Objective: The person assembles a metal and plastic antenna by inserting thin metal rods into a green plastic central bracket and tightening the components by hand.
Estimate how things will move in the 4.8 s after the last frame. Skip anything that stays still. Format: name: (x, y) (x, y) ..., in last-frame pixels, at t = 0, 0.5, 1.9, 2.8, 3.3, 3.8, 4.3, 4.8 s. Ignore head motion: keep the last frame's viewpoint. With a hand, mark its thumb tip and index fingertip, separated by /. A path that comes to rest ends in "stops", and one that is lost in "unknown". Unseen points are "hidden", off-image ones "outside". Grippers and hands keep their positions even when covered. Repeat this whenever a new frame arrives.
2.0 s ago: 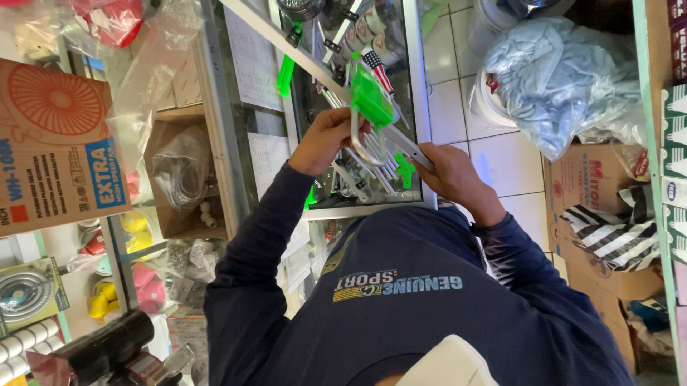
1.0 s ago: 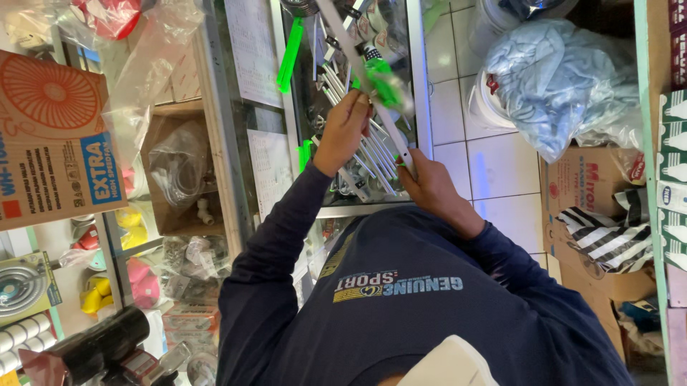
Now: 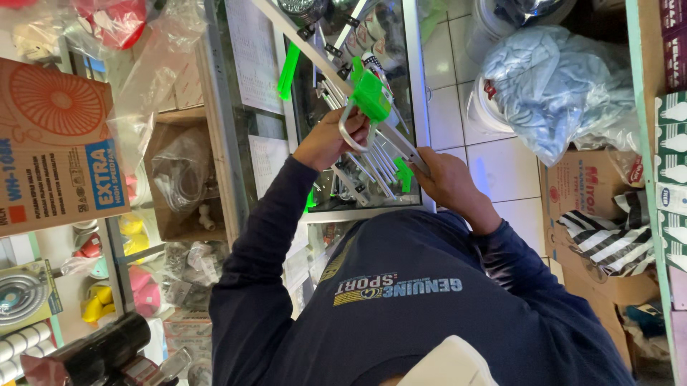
antenna boom with green bracket and metal loop: (368, 92) (371, 90) (379, 83) (377, 100) (364, 112) (333, 129) (345, 122) (350, 119)
left hand: (361, 113)/(365, 120) (360, 110)/(367, 118) (364, 108)/(365, 110) (388, 131)/(390, 114) (396, 137)/(365, 112) (368, 151)/(333, 130) (378, 145)/(338, 116) (379, 144)/(343, 108)
right hand: (410, 168)/(414, 155) (410, 167)/(417, 151) (404, 176)/(405, 167) (406, 201)/(407, 197) (427, 133)/(426, 133) (412, 79)/(414, 76) (357, 127)/(361, 124) (372, 136)/(378, 131)

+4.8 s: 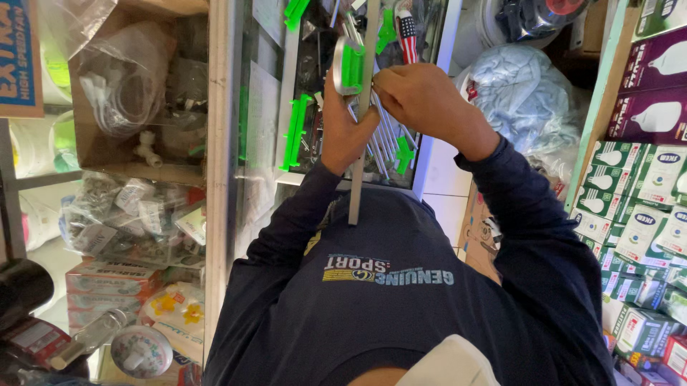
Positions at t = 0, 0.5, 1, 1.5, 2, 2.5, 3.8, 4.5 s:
antenna boom with green bracket and metal loop: (354, 66) (357, 62) (358, 71) (361, 60) (368, 68) (384, 71) (398, 68) (401, 71)
left hand: (374, 107)/(347, 51) (373, 110)/(350, 59) (373, 110)/(346, 50) (377, 109)/(350, 56) (380, 112)/(358, 50) (394, 113)/(368, 46) (389, 106)/(346, 53) (397, 114)/(366, 48)
right hand: (377, 94)/(385, 91) (379, 90)/(383, 81) (380, 87)/(381, 90) (393, 91)/(391, 79) (387, 96)/(390, 91) (397, 96)/(398, 92) (403, 93)/(395, 81) (409, 94)/(403, 92)

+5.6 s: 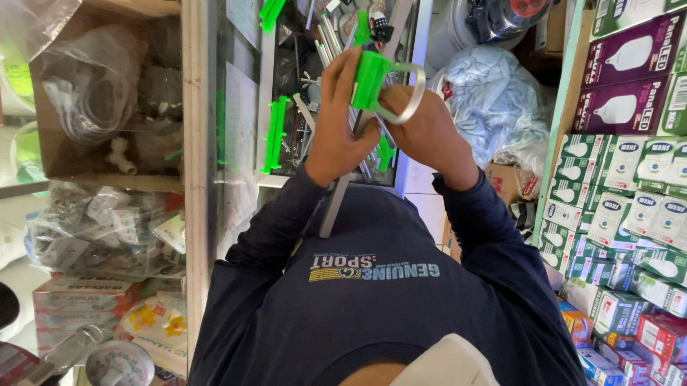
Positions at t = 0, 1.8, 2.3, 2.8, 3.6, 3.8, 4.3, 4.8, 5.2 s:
antenna boom with green bracket and metal loop: (370, 80) hidden hidden hidden outside outside (347, 21) (374, 59) (388, 67)
thin metal rod: hidden hidden hidden hidden (394, 50) (426, 52) (425, 55) (421, 80) (418, 100)
right hand: (381, 114)/(383, 106) (365, 127)/(361, 114) (368, 97)/(365, 81) (337, 64)/(345, 63) (400, 46)/(406, 42) (448, 42)/(452, 37) (440, 31)/outside (438, 36)/(410, 9) (430, 43)/(423, 19)

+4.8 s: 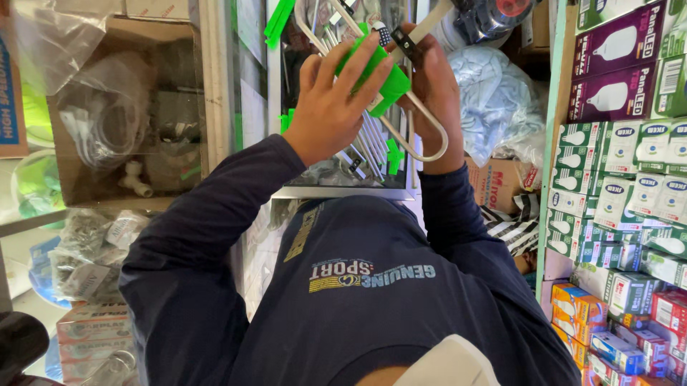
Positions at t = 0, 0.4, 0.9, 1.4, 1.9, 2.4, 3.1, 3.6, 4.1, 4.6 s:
antenna boom with green bracket and metal loop: (378, 77) (391, 82) (383, 106) (355, 88) (316, 59) (312, 59) (299, 109) (303, 108) (308, 112) (314, 115)
thin metal rod: (422, 93) (420, 112) (411, 110) (400, 89) (405, 76) (410, 93) (398, 94) (394, 96) (392, 97) (409, 92)
left hand: (361, 105)/(386, 60) (363, 108)/(347, 56) (366, 120)/(378, 70) (351, 93)/(359, 76) (302, 52)/(313, 49) (301, 58)/(307, 53) (294, 108)/(301, 104) (297, 107)/(303, 107) (304, 118)/(292, 109) (298, 140)/(278, 125)
right hand: (438, 52)/(409, 28) (429, 58)/(421, 36) (416, 77)/(406, 57) (414, 59)/(391, 62) (409, 67)/(406, 50) (413, 93)/(408, 82) (401, 98)/(395, 91) (397, 100)/(391, 94) (396, 99)/(393, 92) (439, 77)/(437, 76)

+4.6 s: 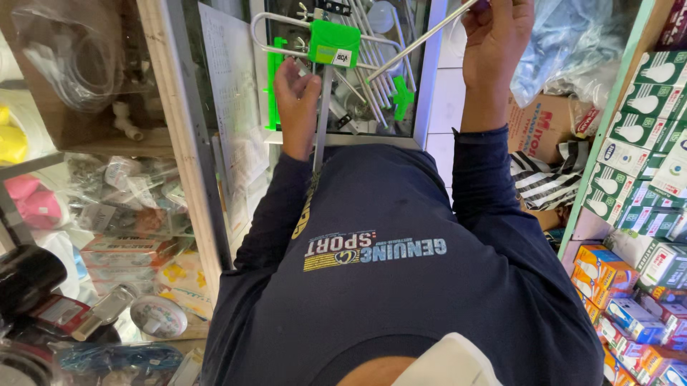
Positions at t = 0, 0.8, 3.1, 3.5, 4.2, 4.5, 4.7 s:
thin metal rod: (456, 13) (392, 49) outside outside (341, 110) (335, 72) (327, 37)
left hand: (316, 79)/(293, 59) (293, 107)/(295, 100) (349, 65)/(363, 57) (350, 64)/(361, 55) (404, 87)/(398, 79) (423, 73)/(422, 61) (437, 77)/(420, 66)
right hand: outside outside/(452, 3) outside outside (440, 61)/(430, 59) (447, 60)/(439, 58) (448, 76)/(452, 63)

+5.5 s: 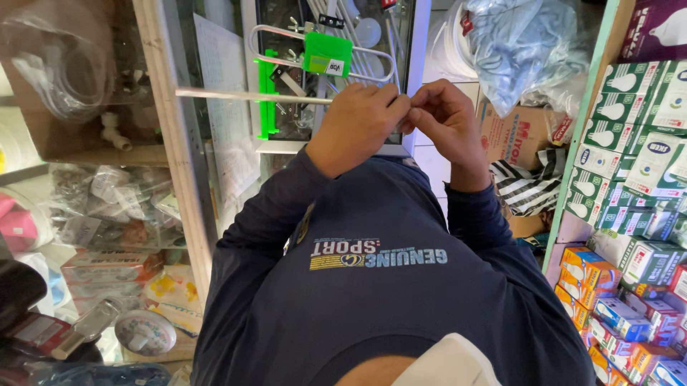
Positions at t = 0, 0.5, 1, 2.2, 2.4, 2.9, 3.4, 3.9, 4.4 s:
thin metal rod: (292, 99) (284, 119) (293, 140) (285, 133) (276, 135) (275, 139) (281, 118) (320, 52) (349, 3)
left hand: (398, 119)/(398, 108) (389, 118)/(387, 105) (383, 126)/(379, 120) (377, 104)/(374, 103) (372, 99)/(363, 100) (376, 131)/(374, 125) (373, 108)/(383, 76) (416, 64)/(428, 21) (301, 77)/(285, 70)
right hand: (412, 112)/(417, 100) (400, 110)/(384, 91) (381, 130)/(379, 104) (388, 100)/(383, 93) (407, 64)/(399, 59) unknown

